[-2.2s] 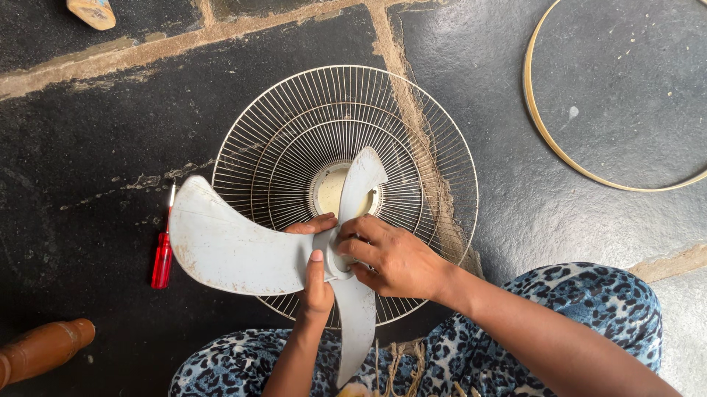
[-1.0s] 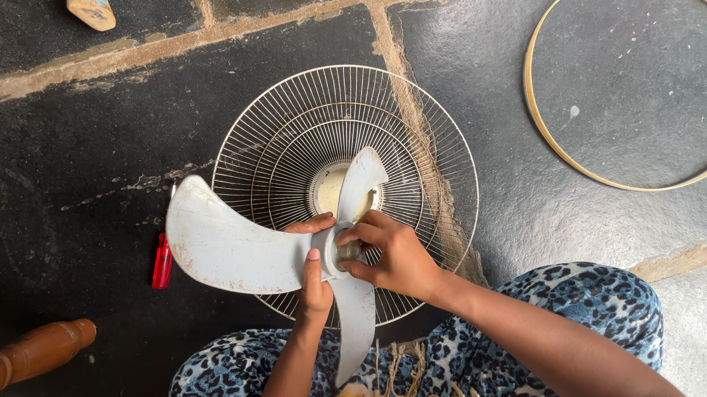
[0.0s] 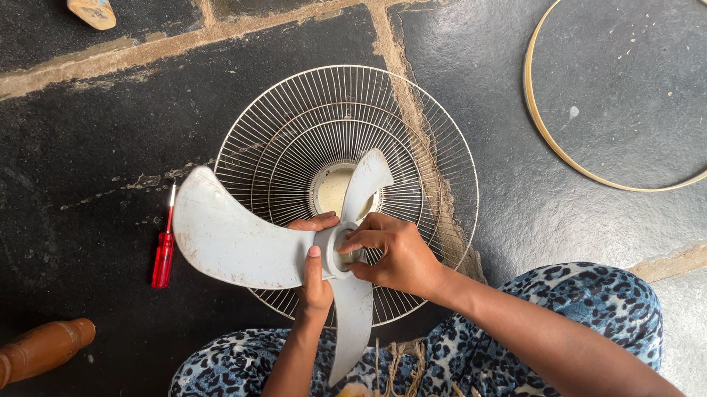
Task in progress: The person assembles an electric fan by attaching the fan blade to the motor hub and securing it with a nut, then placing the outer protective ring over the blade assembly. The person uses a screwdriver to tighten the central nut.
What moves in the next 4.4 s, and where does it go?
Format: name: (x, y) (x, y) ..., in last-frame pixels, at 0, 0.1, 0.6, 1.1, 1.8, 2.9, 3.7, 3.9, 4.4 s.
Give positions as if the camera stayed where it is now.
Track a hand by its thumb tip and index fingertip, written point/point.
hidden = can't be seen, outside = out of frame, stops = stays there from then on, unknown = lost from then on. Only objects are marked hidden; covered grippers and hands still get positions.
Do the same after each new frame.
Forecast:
grey three-blade fan propeller: (335, 251) (335, 251) (335, 249) (340, 230) (268, 216) (310, 197) (312, 183) (305, 179) (301, 151)
left hand: (315, 249)/(316, 219) (315, 249)/(318, 219) (313, 245)/(317, 217) (335, 232)/(329, 217) (247, 231)/(259, 211) (169, 236)/(220, 209) (179, 239)/(174, 214) (168, 247)/(159, 220) (191, 235)/(169, 213)
right hand: (355, 270)/(342, 249) (354, 268)/(342, 249) (352, 267)/(340, 245) (352, 244)/(350, 224) (343, 271)/(353, 240) (396, 183)/(389, 171) (387, 184)/(388, 183) (398, 177)/(389, 207) (418, 176)/(425, 142)

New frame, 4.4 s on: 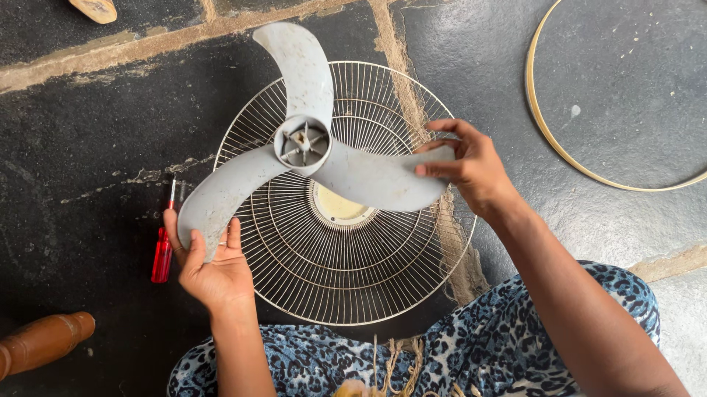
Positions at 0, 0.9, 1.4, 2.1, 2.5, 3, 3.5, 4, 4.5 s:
grey three-blade fan propeller: (303, 144) (308, 131) (303, 129) (321, 136) (321, 135) (306, 112) (318, 155) (316, 205) (322, 191)
left hand: (193, 231)/(169, 209) (216, 220)/(212, 207) (217, 220)/(209, 206) (252, 216)/(237, 214) (241, 216)/(241, 211) (236, 219)/(221, 201) (198, 225)/(227, 203) (195, 231)/(205, 197) (229, 222)/(239, 192)
right hand: (420, 169)/(426, 134) (440, 138)/(434, 134) (435, 146)/(431, 144) (430, 149)/(434, 149) (435, 141)/(433, 146) (442, 141)/(440, 119) (474, 107)/(433, 136) (455, 114)/(424, 118) (436, 128)/(443, 111)

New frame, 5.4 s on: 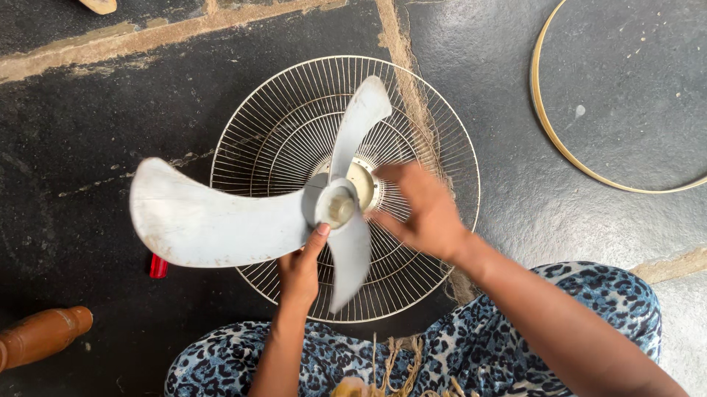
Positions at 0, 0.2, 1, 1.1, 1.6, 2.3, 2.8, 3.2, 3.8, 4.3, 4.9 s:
grey three-blade fan propeller: (331, 204) (339, 210) (347, 207) (347, 207) (350, 208) (352, 209) (343, 230) (345, 252) (352, 256) (349, 265) (348, 257)
left hand: (324, 229)/(318, 212) (331, 235)/(335, 222) (353, 240)/(355, 235) (356, 241)/(357, 234) (360, 242)/(361, 234) (334, 243)/(331, 217) (322, 236)/(325, 220) (333, 251)/(345, 241) (352, 252)/(349, 249) (355, 252)/(345, 257) (352, 257)/(331, 260)
right hand: (373, 212)/(378, 172) (351, 234)/(354, 196) (363, 223)/(374, 200) (363, 221)/(374, 203) (365, 208)/(372, 216) (368, 227)/(375, 195) (356, 243)/(366, 214) (351, 256)/(376, 241) (362, 229)/(378, 249) (359, 269)/(383, 247) (365, 230)/(382, 249)

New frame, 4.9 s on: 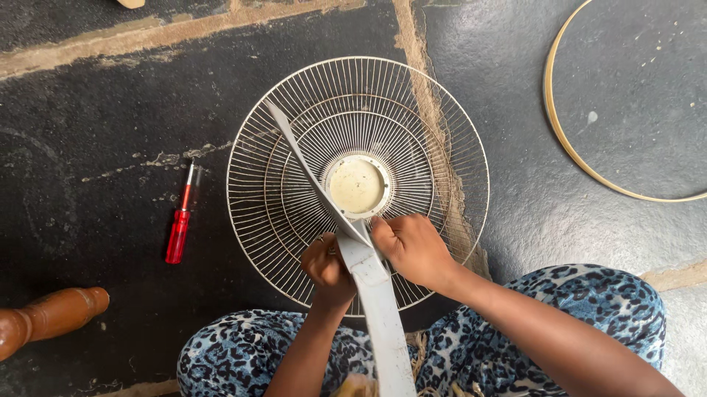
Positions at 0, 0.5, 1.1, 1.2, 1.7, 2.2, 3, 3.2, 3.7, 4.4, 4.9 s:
grey three-blade fan propeller: (358, 249) (353, 251) (355, 246) (352, 247) (365, 216) (347, 240) (345, 246) (346, 244) (353, 249) (354, 241) (378, 255)
left hand: (363, 249)/(340, 251) (347, 247)/(333, 243) (336, 247)/(342, 228) (334, 245)/(344, 224) (318, 222)/(350, 198) (348, 270)/(335, 197) (378, 284)/(348, 207) (359, 279)/(345, 207) (381, 285)/(351, 212) (368, 272)/(350, 202) (413, 276)/(374, 227)
right hand: (376, 223)/(391, 242) (361, 253)/(384, 240) (369, 231)/(390, 243) (368, 230)/(387, 246) (371, 238)/(389, 205) (360, 266)/(358, 223) (363, 271)/(366, 235) (362, 271)/(372, 233) (366, 262)/(384, 253) (362, 250)/(385, 232) (376, 231)/(372, 243)

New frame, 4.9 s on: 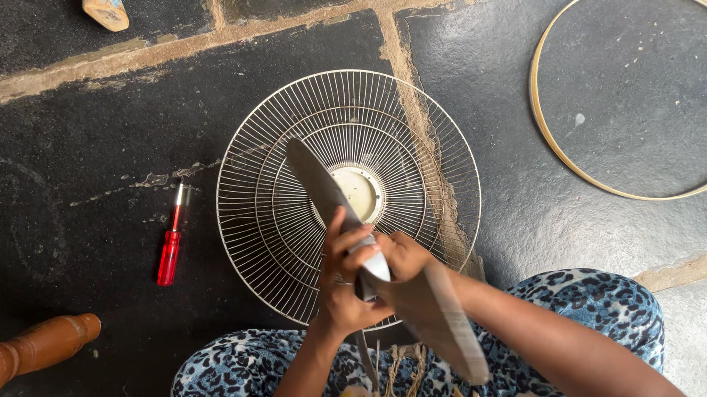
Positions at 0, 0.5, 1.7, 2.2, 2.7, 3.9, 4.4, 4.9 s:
grey three-blade fan propeller: (373, 270) (349, 257) (366, 262) (343, 260) (331, 258) (350, 236) (370, 199) (353, 207)
left hand: (410, 291)/(368, 243) (372, 288)/(342, 222) (408, 292)/(365, 244) (363, 292)/(335, 227) (304, 266)/(328, 203) (290, 221)/(302, 209) (226, 227)/(227, 210) (341, 265)/(321, 223)
right hand: (372, 246)/(368, 257) (360, 249)/(376, 249) (370, 240)/(376, 258) (365, 244)/(381, 248) (391, 235)/(375, 191) (394, 239)/(384, 194) (413, 220)/(411, 170) (397, 228)/(390, 181)

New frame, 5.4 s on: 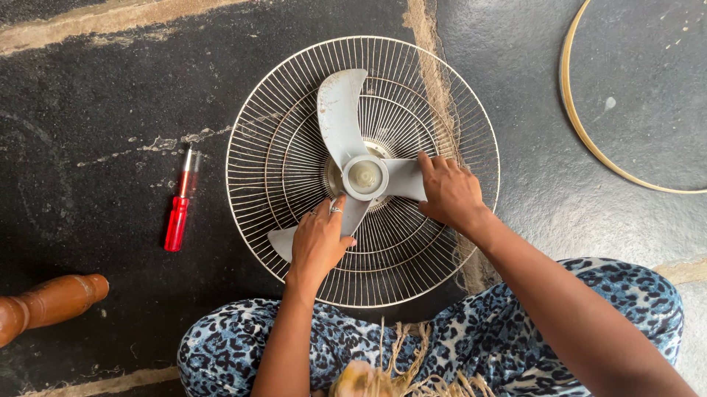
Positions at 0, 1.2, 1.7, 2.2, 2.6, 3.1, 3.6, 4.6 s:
grey three-blade fan propeller: (365, 178) (336, 152) (337, 150) (327, 147) (336, 153) (334, 138) (334, 153) (332, 146)
round white wire fan grille: (362, 172) (336, 151) stops
left hand: (354, 242)/(340, 196) (415, 267)/(401, 233) (318, 221)/(291, 190) (311, 223)/(294, 196) (328, 225)/(309, 196) (334, 220)/(312, 194) (334, 228)/(314, 198) (323, 223)/(308, 191)
right hand: (421, 209)/(423, 152) (456, 164)/(466, 133) (430, 199)/(438, 138) (430, 192)/(434, 139) (432, 191)/(433, 145) (438, 166)/(447, 127) (432, 178)/(436, 141) (434, 187)/(433, 158)

